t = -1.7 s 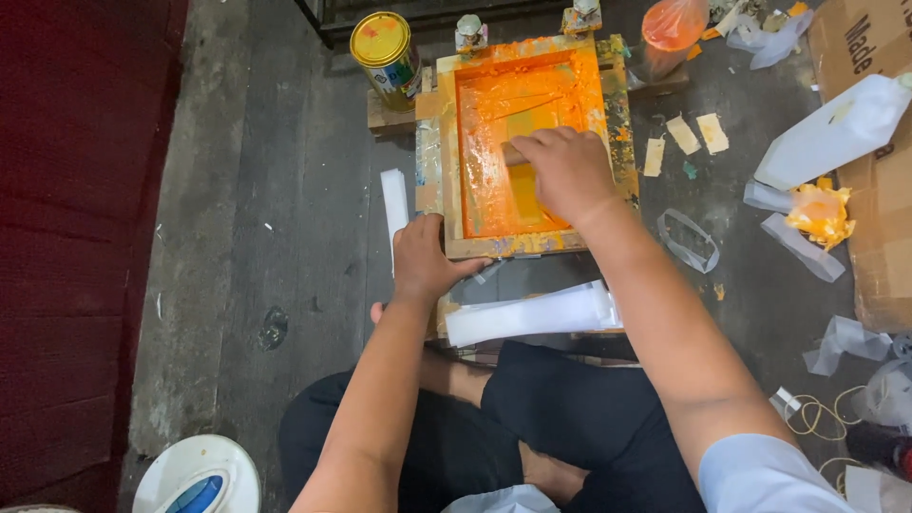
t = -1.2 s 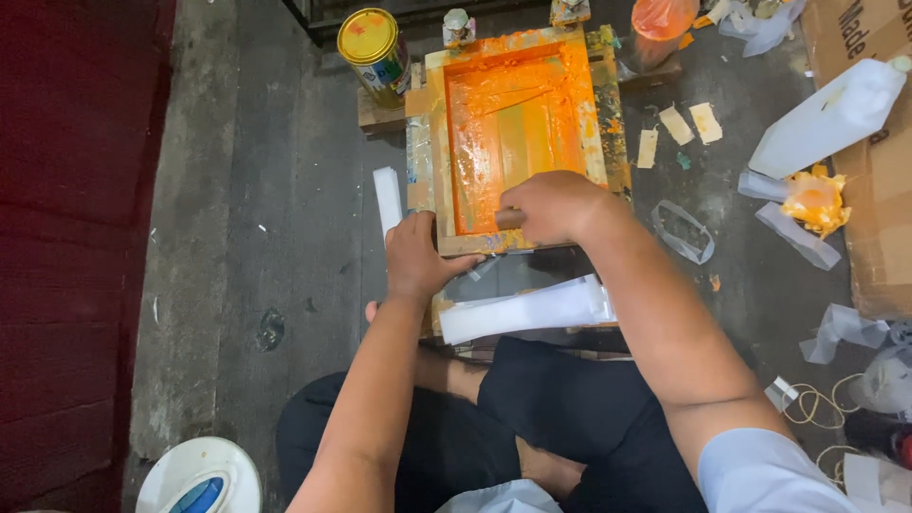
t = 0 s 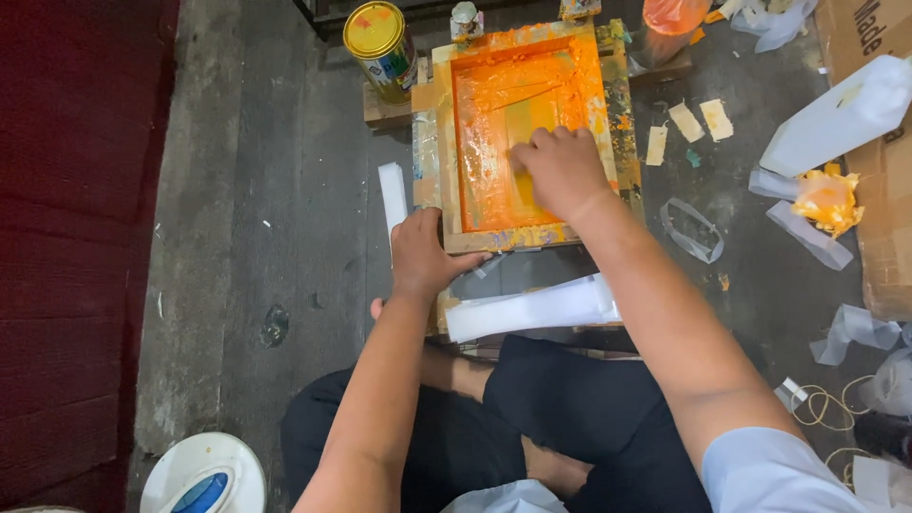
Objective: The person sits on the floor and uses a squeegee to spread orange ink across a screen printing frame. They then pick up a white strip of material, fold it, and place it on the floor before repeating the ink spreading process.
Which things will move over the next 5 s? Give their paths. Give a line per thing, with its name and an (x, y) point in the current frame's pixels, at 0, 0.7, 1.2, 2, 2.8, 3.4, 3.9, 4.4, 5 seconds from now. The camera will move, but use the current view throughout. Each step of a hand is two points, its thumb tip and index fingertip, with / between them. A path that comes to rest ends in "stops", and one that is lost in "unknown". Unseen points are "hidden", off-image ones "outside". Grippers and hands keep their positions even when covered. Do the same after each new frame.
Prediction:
wooden squeegee with orange blade: (544, 157) (541, 149) (541, 208) (541, 212) (581, 156) (618, 162) (623, 163) (623, 164) (621, 171)
right hand: (545, 174)/(523, 165) (544, 169)/(516, 153) (548, 214)/(514, 201) (538, 218)/(522, 214) (581, 170)/(553, 159) (610, 181)/(601, 173) (606, 183)/(603, 168) (602, 186)/(601, 167) (583, 190)/(599, 179)

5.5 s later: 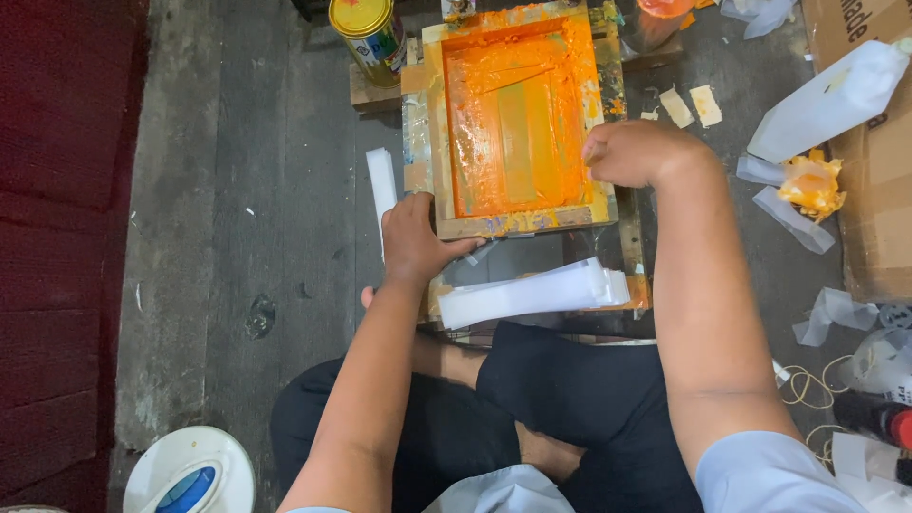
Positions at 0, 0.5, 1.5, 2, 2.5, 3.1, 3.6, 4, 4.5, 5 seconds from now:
wooden squeegee with orange blade: (613, 154) (612, 153) (611, 153) (610, 154) (609, 168) (615, 185) (619, 180) (608, 180) (611, 183) (617, 183)
right hand: (587, 168)/(596, 167) (590, 167)/(595, 165) (595, 164)/(590, 163) (593, 166)/(592, 164) (585, 174)/(591, 170) (587, 191)/(589, 165) (602, 190)/(579, 165) (571, 222)/(571, 180) (579, 234)/(572, 189) (580, 226)/(575, 187)

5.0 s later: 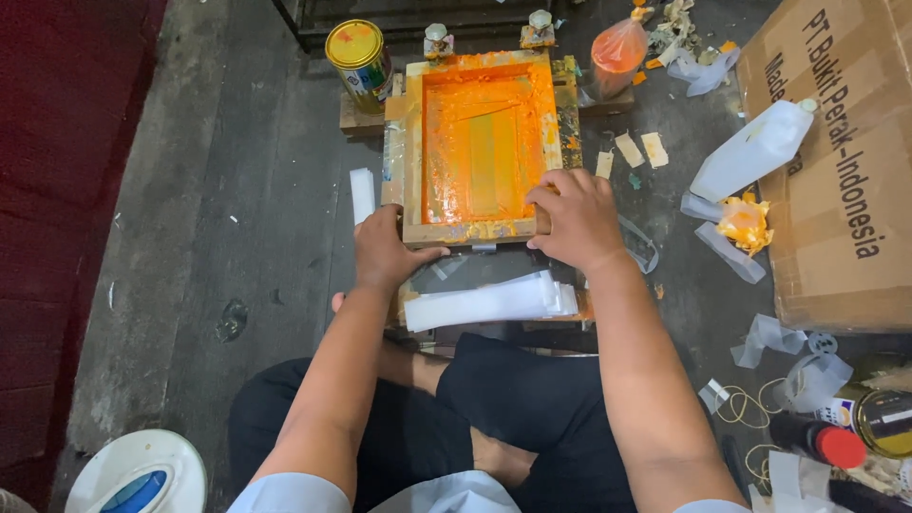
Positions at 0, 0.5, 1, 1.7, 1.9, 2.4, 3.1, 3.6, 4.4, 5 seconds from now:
wooden squeegee with orange blade: (567, 204) (571, 161) (579, 129) (575, 120) (574, 121) (574, 123) (566, 160) (560, 194) (547, 193) (547, 193)
orange-inked wooden screen printing frame: (482, 147) (477, 130) (477, 111) (476, 106) (476, 107) (474, 108) (477, 125) (478, 146) (471, 137) (471, 137)
translucent white strip: (483, 247) (483, 247) (483, 247) (483, 247) (483, 247) (481, 202) (438, 231) (431, 186) (434, 203) (419, 178)
left hand: (446, 252)/(401, 211) (439, 235)/(405, 220) (431, 226)/(413, 214) (481, 258)/(480, 227) (479, 257)/(479, 229) (472, 250)/(479, 245) (400, 245)/(393, 239) (403, 232)/(393, 229) (446, 251)/(433, 251) (446, 246)/(432, 246)
right hand: (535, 241)/(531, 206) (538, 210)/(538, 176) (536, 182)/(537, 148) (536, 174)/(537, 140) (537, 174)/(537, 140) (535, 176)/(539, 142) (537, 209)/(536, 167) (531, 248)/(518, 200) (464, 227)/(469, 234) (453, 231)/(453, 234)

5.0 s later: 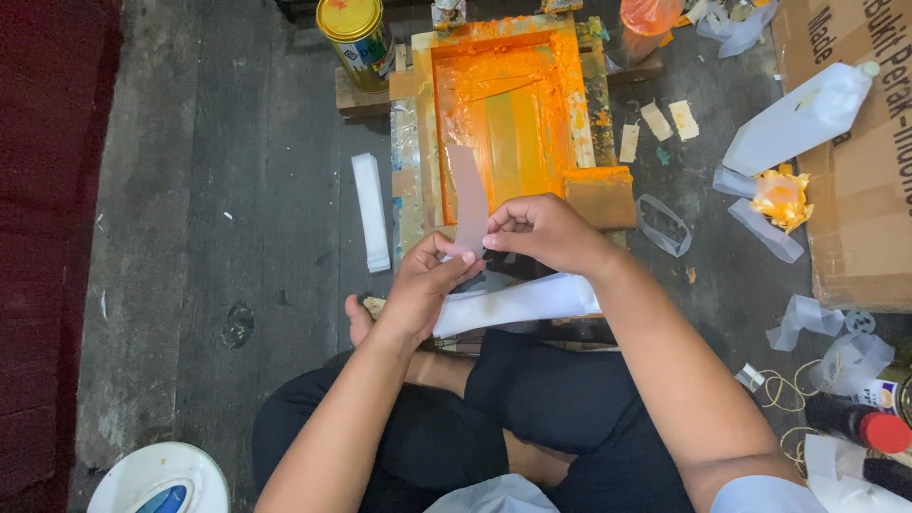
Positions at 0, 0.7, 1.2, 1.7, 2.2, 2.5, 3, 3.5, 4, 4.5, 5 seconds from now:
translucent white strip: (469, 197) (493, 177) (506, 182) (508, 183) (509, 184) (510, 186) (509, 187) (503, 191) stops
left hand: (478, 253)/(462, 253) (485, 265)/(468, 264) (489, 275)/(471, 272) (489, 279)/(471, 274) (489, 280)/(470, 277) (486, 282)/(469, 276) (486, 278)/(479, 273) (467, 242)/(490, 251) (455, 238)/(491, 255) (467, 244)/(491, 261) (473, 270)/(495, 264)
right hand: (484, 235)/(482, 237) (500, 207)/(501, 208) (521, 185)/(518, 188) (524, 180)/(524, 182) (524, 177)/(527, 178) (528, 174)/(530, 175) (527, 176)/(528, 173) (526, 177)/(527, 176) stops

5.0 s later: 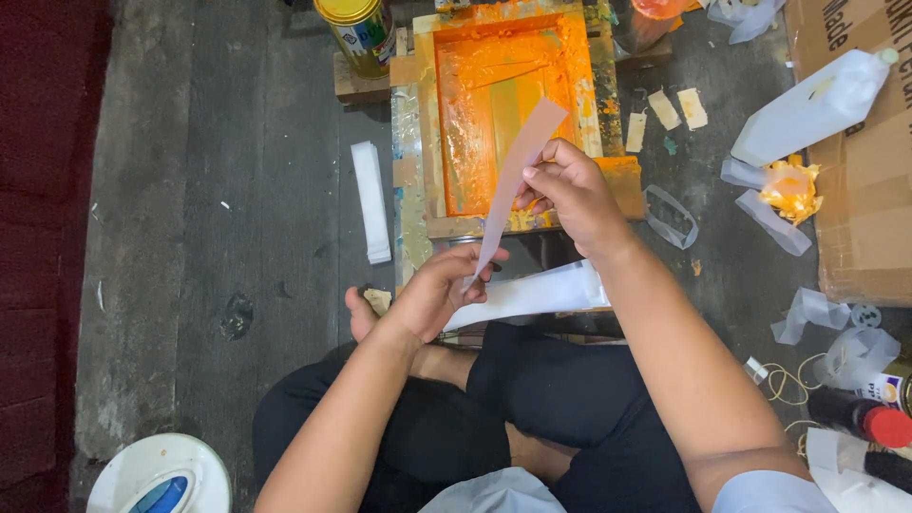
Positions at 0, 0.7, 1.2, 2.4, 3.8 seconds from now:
left hand: (477, 262)/(499, 257) (485, 271)/(502, 257) (483, 255)/(485, 239) (483, 251)/(481, 230) (498, 276)/(499, 262)
right hand: (525, 170)/(529, 169) (529, 161)/(533, 182) (527, 164)/(534, 179) (490, 221)/(492, 219) (503, 202)/(517, 198)

